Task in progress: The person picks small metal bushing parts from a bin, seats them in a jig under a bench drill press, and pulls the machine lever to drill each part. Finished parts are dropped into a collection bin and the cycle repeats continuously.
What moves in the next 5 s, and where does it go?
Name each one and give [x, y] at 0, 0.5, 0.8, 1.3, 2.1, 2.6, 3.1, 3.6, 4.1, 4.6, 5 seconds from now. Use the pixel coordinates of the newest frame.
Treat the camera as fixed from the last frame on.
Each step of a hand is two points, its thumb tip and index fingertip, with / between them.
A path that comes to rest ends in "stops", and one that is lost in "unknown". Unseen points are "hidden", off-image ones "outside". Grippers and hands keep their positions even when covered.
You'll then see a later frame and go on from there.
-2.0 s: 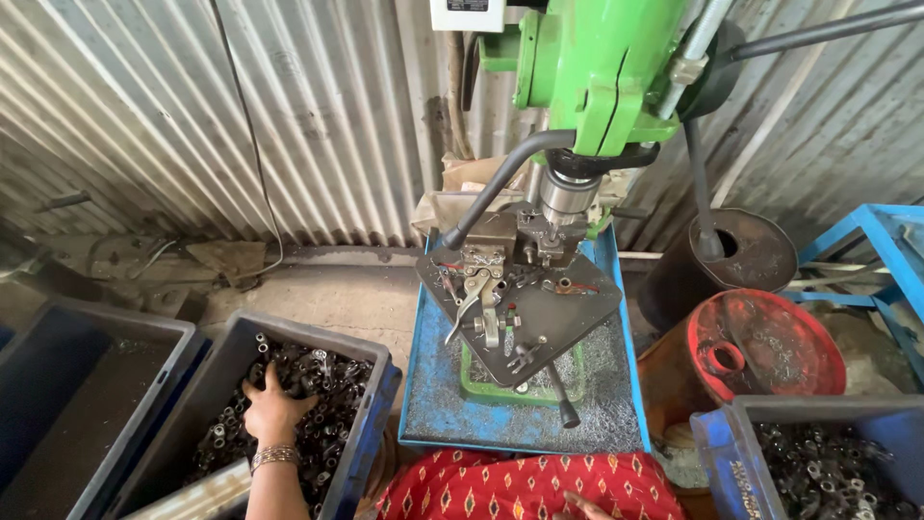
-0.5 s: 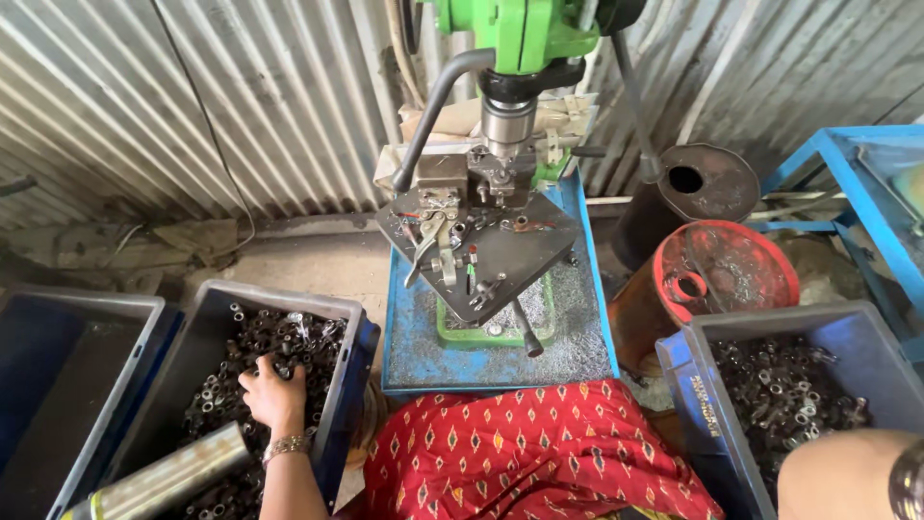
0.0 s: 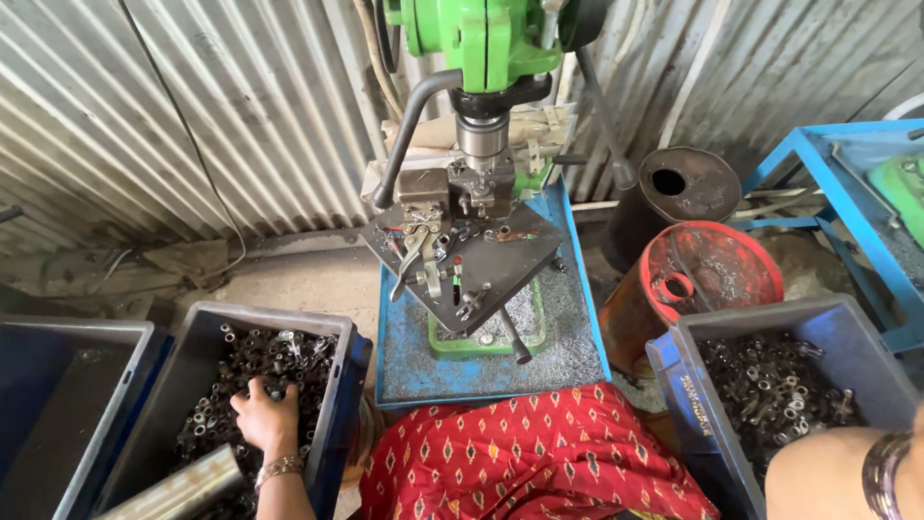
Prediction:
handful of small dark metal bushings: [271, 390] [270, 391] [440, 386] [541, 283] [485, 256] [469, 254] stops
small metal bushing: hidden hidden hidden hidden hidden hidden [537, 267] [537, 274] [513, 251] [479, 216] [481, 213]
left hand: [298, 378]/[261, 369] [290, 370]/[273, 375] [461, 384]/[439, 373] [564, 319]/[521, 265] [495, 296]/[415, 262] [502, 298]/[427, 253] [502, 295]/[436, 248] [489, 299]/[409, 245] [502, 293]/[427, 242] [497, 285]/[429, 240] [492, 283]/[429, 239]

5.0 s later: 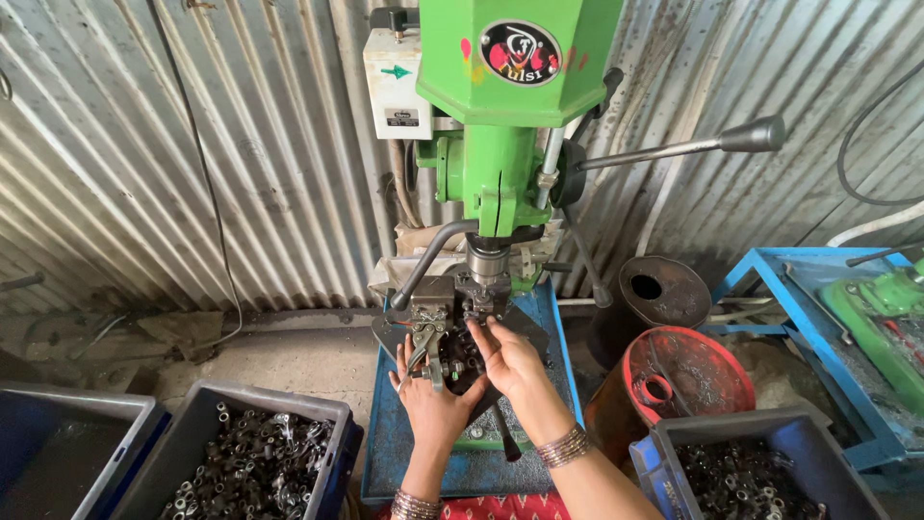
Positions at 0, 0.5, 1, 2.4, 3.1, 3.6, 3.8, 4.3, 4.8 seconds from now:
metal toggle clamp with handle: [426, 344] [426, 344] [426, 344] [438, 324] stops
small metal bushing: [481, 318] [483, 339] stops
left hand: [484, 376]/[429, 332] [492, 379]/[428, 334] [440, 403]/[395, 374] [433, 282]/[415, 261] [432, 281]/[413, 277] [429, 280]/[414, 281] [428, 280]/[413, 276] stops
right hand: [491, 317]/[483, 317] [499, 335]/[507, 319] [496, 351]/[513, 324] outside [606, 307]/[626, 184] [585, 309]/[594, 247] [586, 295]/[582, 259] [597, 281]/[588, 264] [596, 276]/[588, 265]

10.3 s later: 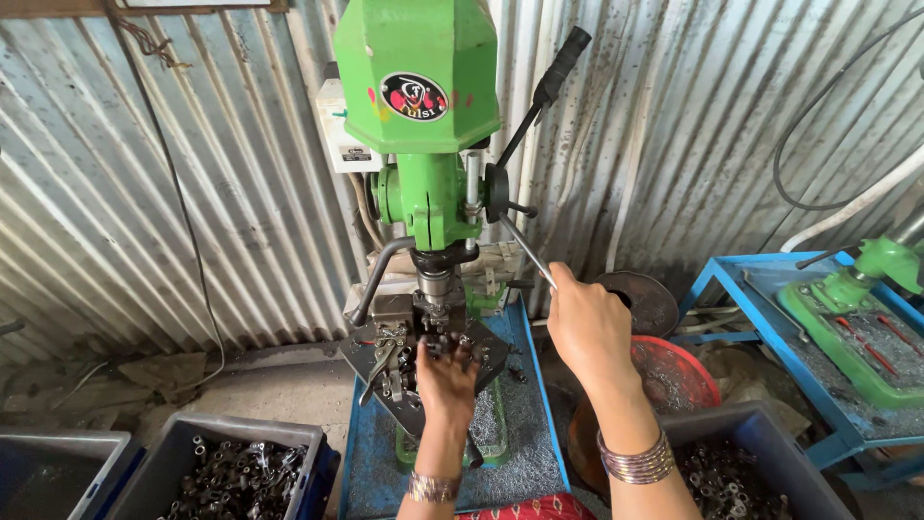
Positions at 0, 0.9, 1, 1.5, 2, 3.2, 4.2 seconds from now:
metal toggle clamp with handle: [385, 358] [385, 358] [385, 358] [385, 358] [385, 358] [402, 345] [403, 348]
small metal bushing: hidden hidden hidden [464, 336] [450, 344] [447, 354] [447, 354]
left hand: [420, 343]/[438, 333] [494, 353]/[480, 348] [492, 357]/[481, 349] [489, 361]/[479, 347] [436, 339]/[438, 332] [395, 308]/[377, 299] [389, 308]/[382, 311]

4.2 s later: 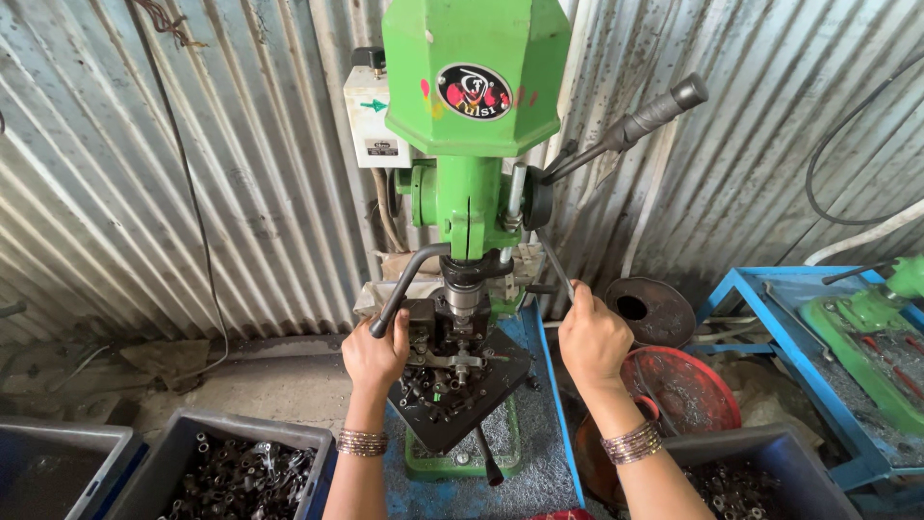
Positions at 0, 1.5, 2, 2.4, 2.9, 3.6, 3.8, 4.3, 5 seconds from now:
left hand: [404, 310]/[395, 312] [402, 308]/[390, 335] [402, 307]/[390, 334] [402, 307]/[391, 332] [403, 307]/[394, 323] [402, 306]/[392, 333] [402, 307]/[392, 331] [401, 309]/[391, 327] [441, 345]/[442, 330]
right hand: [577, 295]/[578, 287] [575, 293]/[576, 285] [575, 292]/[575, 282] [575, 291]/[574, 280] [574, 290]/[574, 278] [573, 288]/[573, 278] [572, 288]/[572, 277] [563, 281]/[565, 263] [590, 313]/[586, 298]

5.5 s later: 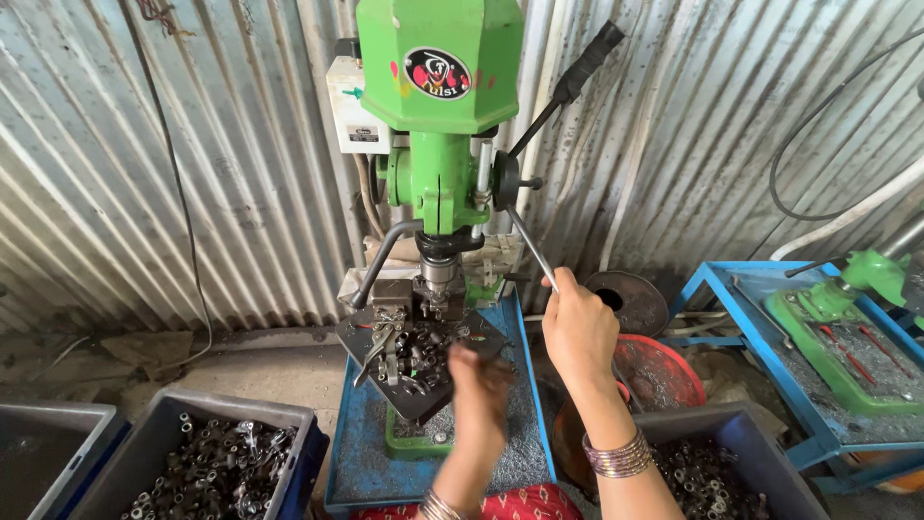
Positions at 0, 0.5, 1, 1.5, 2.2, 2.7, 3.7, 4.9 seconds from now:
small metal bushing: hidden [423, 367] [429, 379] [437, 330] [441, 329] [440, 343] stops
left hand: [466, 349]/[489, 355] [446, 397]/[435, 367] [454, 388]/[440, 383] [425, 326]/[423, 313] [440, 327]/[435, 314] [362, 288]/[349, 271] [377, 291]/[371, 304] [377, 288]/[370, 309]

